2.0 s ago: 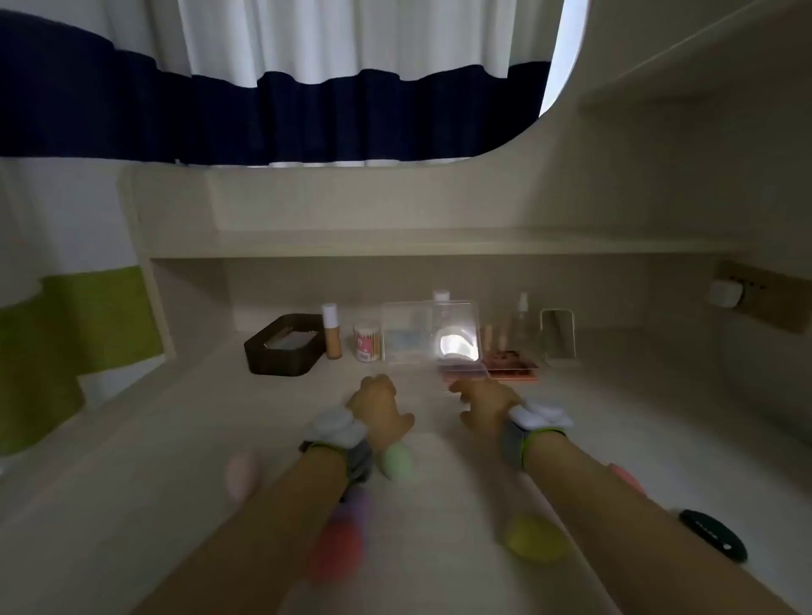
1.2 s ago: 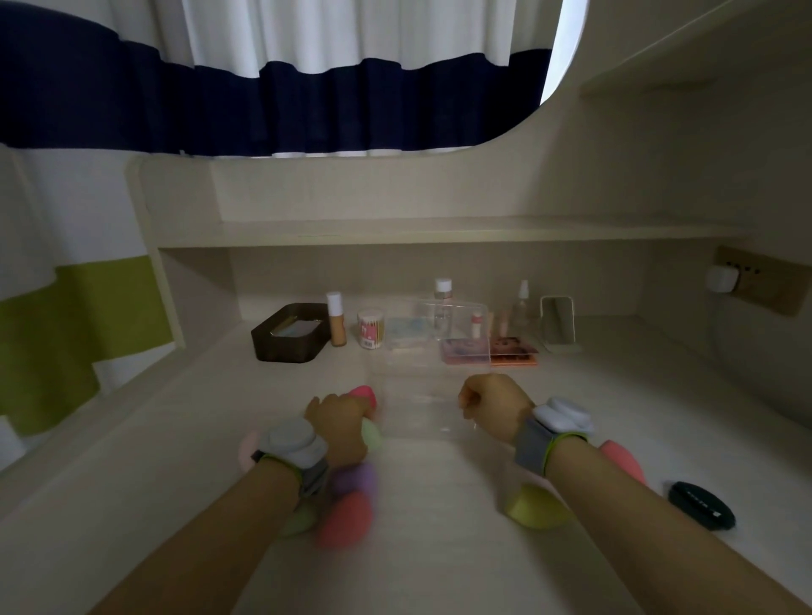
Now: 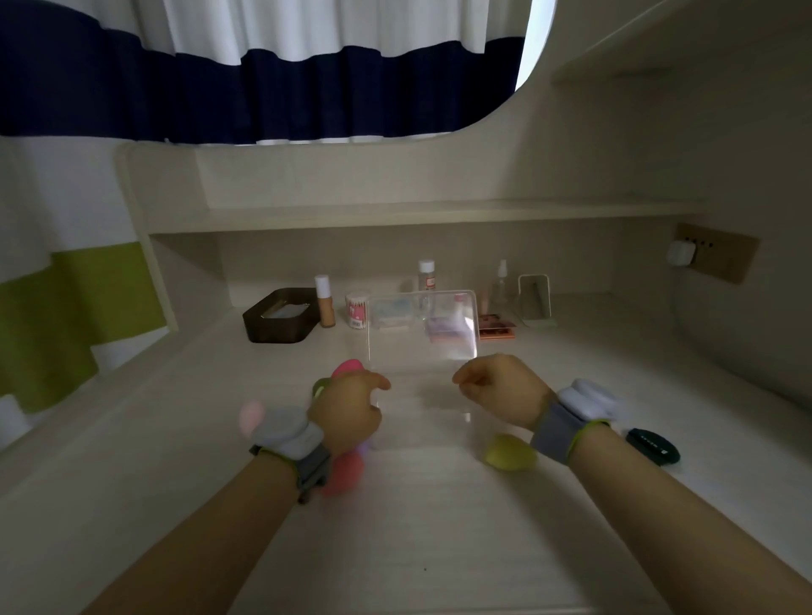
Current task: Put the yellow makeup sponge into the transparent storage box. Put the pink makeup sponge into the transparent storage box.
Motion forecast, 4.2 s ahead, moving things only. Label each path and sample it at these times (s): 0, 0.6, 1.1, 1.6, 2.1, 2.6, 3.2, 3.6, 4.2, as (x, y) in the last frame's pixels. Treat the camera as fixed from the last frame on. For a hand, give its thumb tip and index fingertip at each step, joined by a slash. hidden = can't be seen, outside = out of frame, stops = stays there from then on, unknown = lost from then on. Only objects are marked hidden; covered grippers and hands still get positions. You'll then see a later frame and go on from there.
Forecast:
yellow makeup sponge: (510, 453) (510, 453) (501, 444) (456, 375) (459, 383) (462, 392) stops
left hand: (369, 398)/(387, 373) (388, 404)/(384, 390) (376, 408)/(376, 407) (376, 413)/(374, 412) (375, 407)/(374, 410) stops
right hand: (465, 381)/(451, 376) (496, 441)/(507, 423) (492, 439)/(497, 418) (459, 369)/(453, 352) (464, 379)/(455, 365) (469, 378)/(467, 370) (472, 378)/(464, 373) (478, 349)/(473, 349) (496, 385)/(500, 374)

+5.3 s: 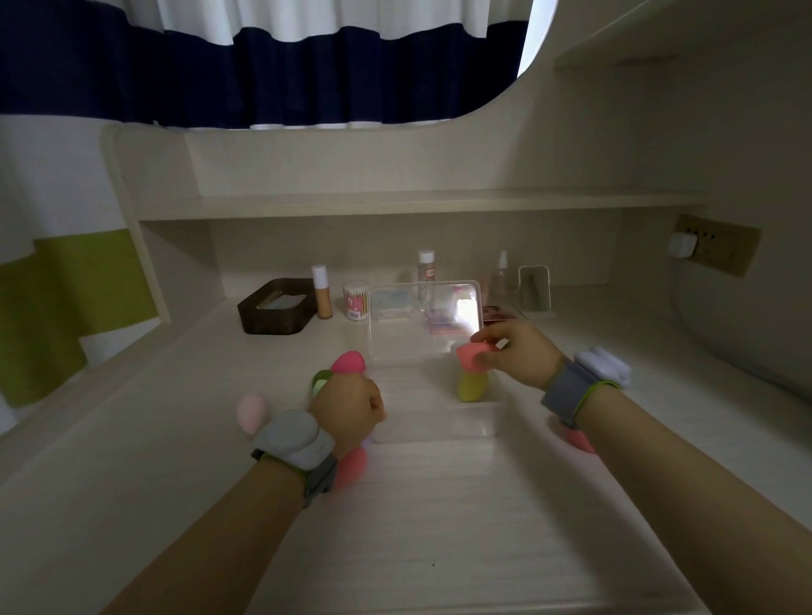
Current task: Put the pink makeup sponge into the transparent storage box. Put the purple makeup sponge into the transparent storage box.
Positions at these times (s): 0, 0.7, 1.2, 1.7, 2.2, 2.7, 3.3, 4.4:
pink makeup sponge: (475, 356) (475, 395) (476, 402) (478, 404) (483, 400) stops
pink makeup sponge: hidden hidden hidden hidden hidden hidden (572, 409) (490, 366)
right hand: (473, 358)/(470, 340) (472, 382)/(464, 374) (477, 385)/(471, 381) (479, 389)/(469, 388) (515, 349)/(496, 347) (559, 409)/(569, 394) (581, 394)/(582, 393) (478, 362)/(474, 349)

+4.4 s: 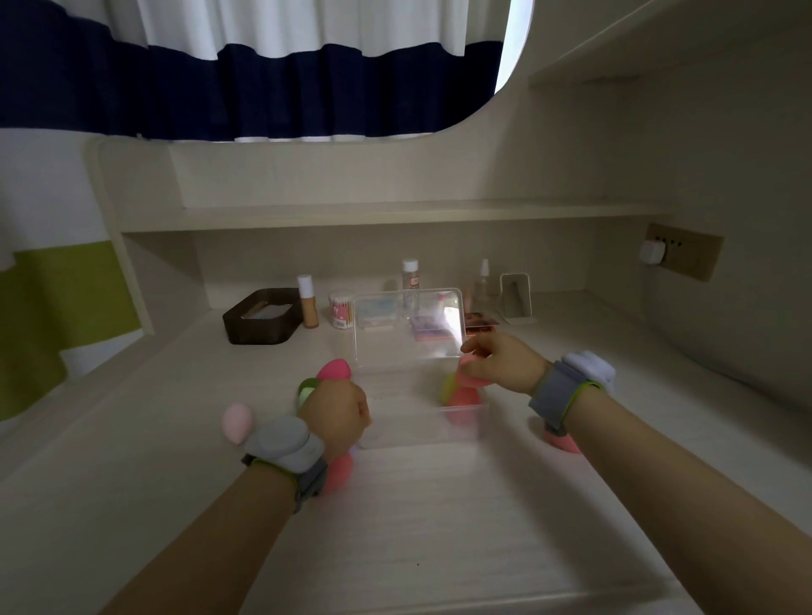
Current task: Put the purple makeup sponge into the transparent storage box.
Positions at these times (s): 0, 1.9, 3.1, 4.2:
pink makeup sponge: (472, 370) (467, 417) stops
pink makeup sponge: (563, 441) (563, 441) (563, 441) (490, 368)
right hand: (460, 366)/(456, 354) (448, 401)/(446, 390) (521, 396)/(527, 392) (483, 359)/(489, 352)

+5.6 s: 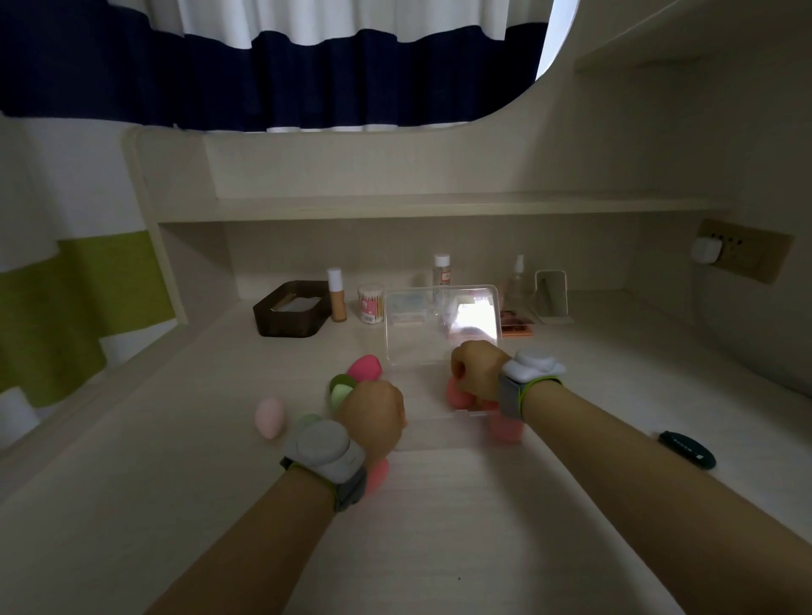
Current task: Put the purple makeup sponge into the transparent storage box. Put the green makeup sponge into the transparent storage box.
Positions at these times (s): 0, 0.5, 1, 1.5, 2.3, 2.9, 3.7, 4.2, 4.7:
pink makeup sponge: (376, 476) (376, 476) (376, 476) (376, 476) (370, 477) (442, 395) (466, 401) (466, 409) (469, 409)
left hand: (393, 403)/(391, 406) (392, 406)/(392, 407) (394, 405)/(394, 408) (383, 406)/(401, 390) (368, 412)/(390, 395) (372, 414)/(396, 399) (375, 409)/(400, 395) stops
right hand: (463, 377)/(457, 372) (479, 370)/(455, 373) (479, 354)/(455, 356) (451, 365)/(432, 367) (371, 478)/(347, 451) (439, 401)/(423, 371) (485, 389)/(452, 389) (467, 394)/(452, 388) (475, 396)/(454, 392)

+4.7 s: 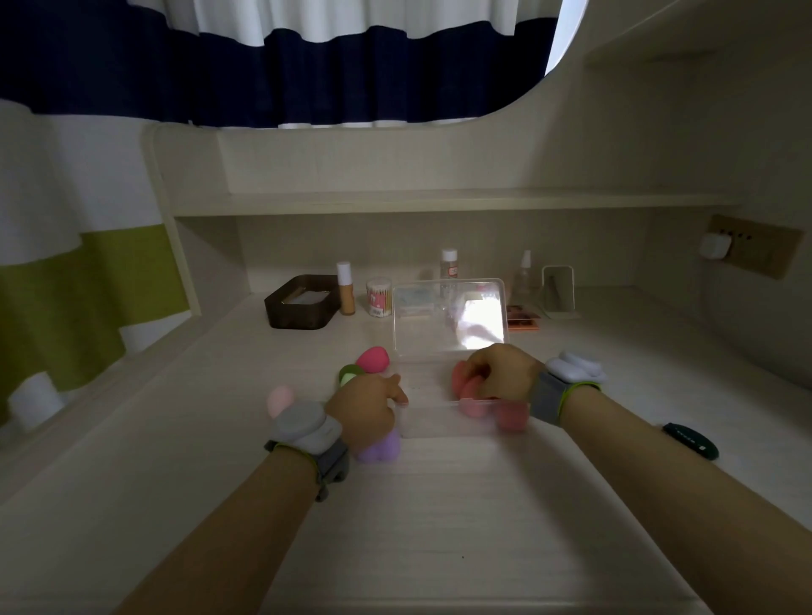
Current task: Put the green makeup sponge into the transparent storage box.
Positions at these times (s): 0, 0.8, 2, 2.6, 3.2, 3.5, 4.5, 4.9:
purple makeup sponge: (379, 446) (379, 446) (418, 419) (467, 383) (474, 403) (477, 411) stops
right hand: (480, 386)/(460, 382) (445, 383)/(421, 385) (408, 418)/(406, 396) (461, 367)/(473, 380) (469, 389)/(477, 387) (480, 399)/(486, 388) (470, 390)/(490, 387) (467, 386)/(486, 385)

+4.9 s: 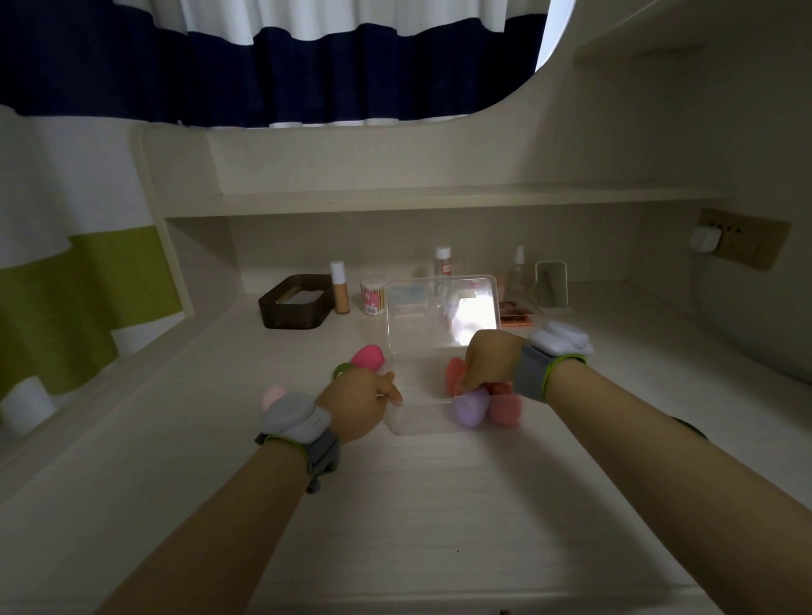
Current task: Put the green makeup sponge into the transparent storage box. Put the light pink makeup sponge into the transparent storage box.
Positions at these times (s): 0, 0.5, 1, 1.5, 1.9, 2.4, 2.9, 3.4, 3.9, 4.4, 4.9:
light green makeup sponge: hidden hidden hidden hidden hidden (315, 454) (318, 455) (361, 389) (436, 355) (421, 384) (421, 393)
left hand: (384, 387)/(402, 385) (382, 388)/(402, 387) (381, 391)/(402, 394) (378, 390)/(400, 383) (370, 391)/(387, 374) (312, 402)/(321, 400) (320, 440)/(320, 421) (361, 378)/(353, 365) (392, 398)/(394, 387) (387, 407)/(391, 401) (390, 414)/(393, 406)

